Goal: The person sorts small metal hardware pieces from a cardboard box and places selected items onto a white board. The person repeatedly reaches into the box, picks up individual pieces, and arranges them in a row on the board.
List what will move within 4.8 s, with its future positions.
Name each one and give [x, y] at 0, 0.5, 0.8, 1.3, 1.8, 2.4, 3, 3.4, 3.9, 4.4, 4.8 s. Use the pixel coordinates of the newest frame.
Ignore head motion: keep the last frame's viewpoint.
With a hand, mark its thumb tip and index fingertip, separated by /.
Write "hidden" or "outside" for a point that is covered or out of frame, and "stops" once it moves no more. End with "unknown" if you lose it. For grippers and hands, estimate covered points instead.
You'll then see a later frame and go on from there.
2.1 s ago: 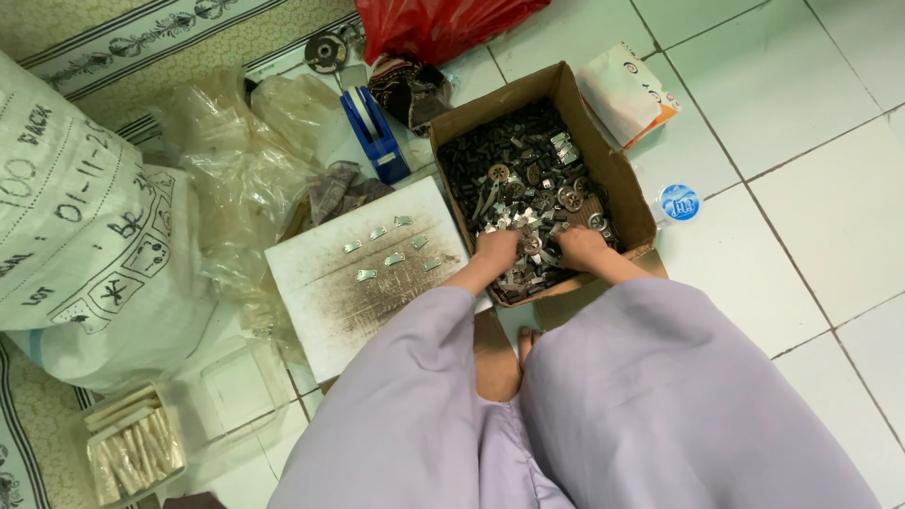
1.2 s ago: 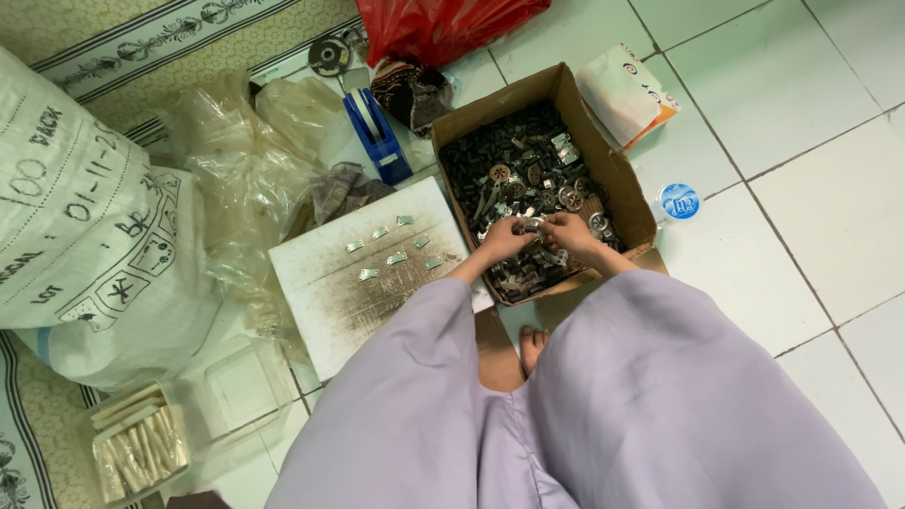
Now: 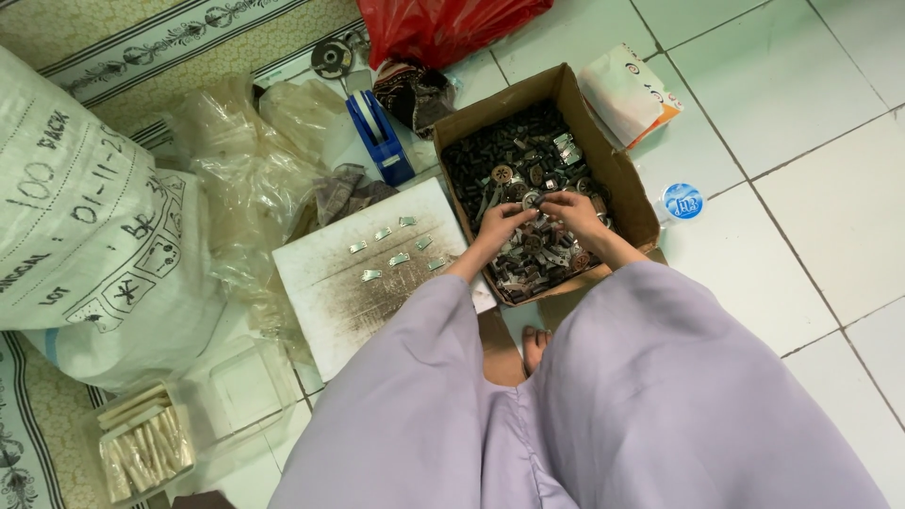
small silver metal clip: hidden hidden hidden [537, 211] [525, 201] [468, 217] [413, 261] [415, 267] [402, 267] [390, 267] [390, 267]
round spoked metal piece: [532, 201] [548, 197] [549, 188] [532, 179] stops
left hand: [539, 210]/[532, 210] [532, 216]/[525, 205] [532, 211]/[525, 206] [541, 211]/[536, 204] [521, 202]/[519, 199] [472, 220]/[469, 208] [423, 271]/[420, 254] [426, 274]/[419, 260] [440, 241]/[433, 218] [518, 242]/[523, 216] [514, 263]/[509, 230]
right hand: [539, 206]/[543, 198] [555, 194]/[559, 192] [545, 200]/[551, 195] [540, 208]/[541, 209] [533, 198]/[533, 189] [473, 217]/[472, 209] [435, 265]/[430, 253] [441, 267]/[436, 254] [439, 221]/[440, 206] [552, 236]/[554, 204] [541, 255]/[543, 232]

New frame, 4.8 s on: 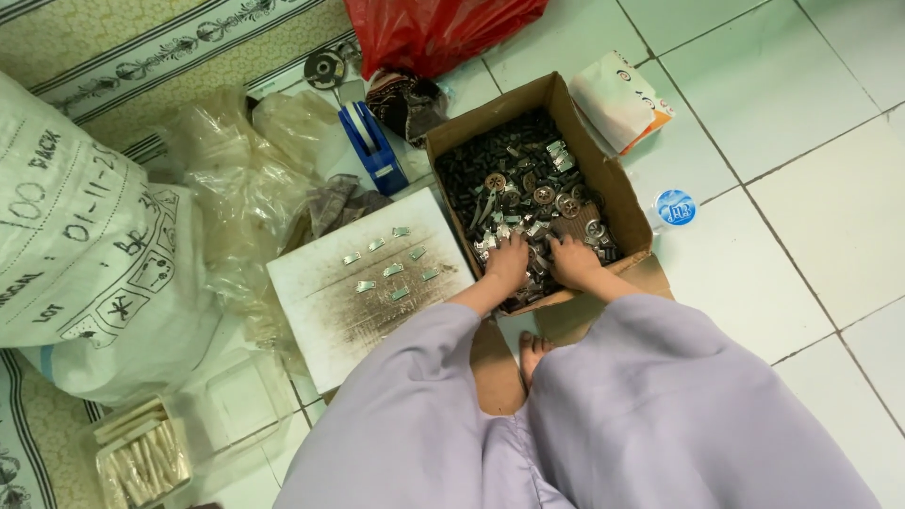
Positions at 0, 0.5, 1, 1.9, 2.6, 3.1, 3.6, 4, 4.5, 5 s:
small silver metal clip: hidden hidden hidden hidden hidden [532, 217] [507, 209] [460, 219] [370, 256] [368, 263]
left hand: [526, 277]/[520, 243] [519, 274]/[520, 260] [516, 228]/[508, 222] [510, 226]/[491, 201] [512, 243]/[508, 238] [530, 217]/[524, 214] [514, 209]/[508, 204] [468, 214]/[465, 209] [385, 261]/[385, 255] [395, 265]/[389, 255]
right hand: [553, 269]/[556, 245] [546, 261]/[553, 237] [547, 219]/[546, 214] [542, 217]/[541, 210] [547, 237]/[549, 237] [541, 213]/[544, 207] [511, 203]/[515, 200] [468, 213]/[469, 204] [404, 250]/[398, 244] [406, 266]/[400, 264]

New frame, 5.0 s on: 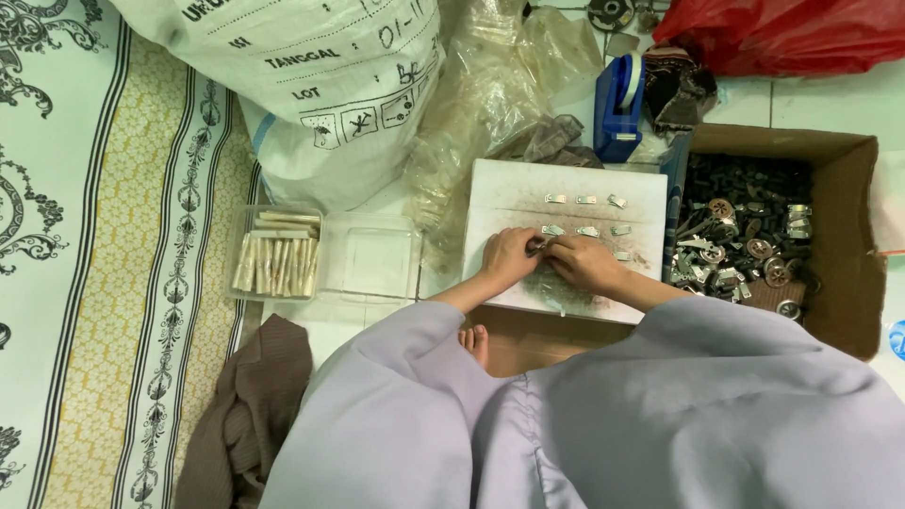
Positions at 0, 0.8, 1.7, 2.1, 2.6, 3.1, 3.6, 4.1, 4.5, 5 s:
small silver metal clip: [542, 245] [551, 240] [586, 291] stops
small silver metal clip: hidden hidden hidden hidden hidden hidden hidden [696, 286] [642, 246] [546, 233]
left hand: [543, 254]/[542, 241] [547, 250]/[549, 224] [636, 306]/[642, 296] [638, 309]/[648, 287] [624, 319]/[628, 308] [627, 312]/[628, 301] [656, 310]/[648, 301] [701, 281]/[700, 276] [644, 244]/[639, 238] [545, 244]/[537, 242]
right hand: [552, 261]/[549, 256] [555, 251]/[553, 232] [667, 332]/[677, 312] [659, 339]/[670, 324] [657, 337]/[679, 326] [653, 346]/[665, 335] [667, 326]/[673, 325] [694, 290]/[687, 285] [644, 249]/[642, 245] [554, 238]/[551, 227]

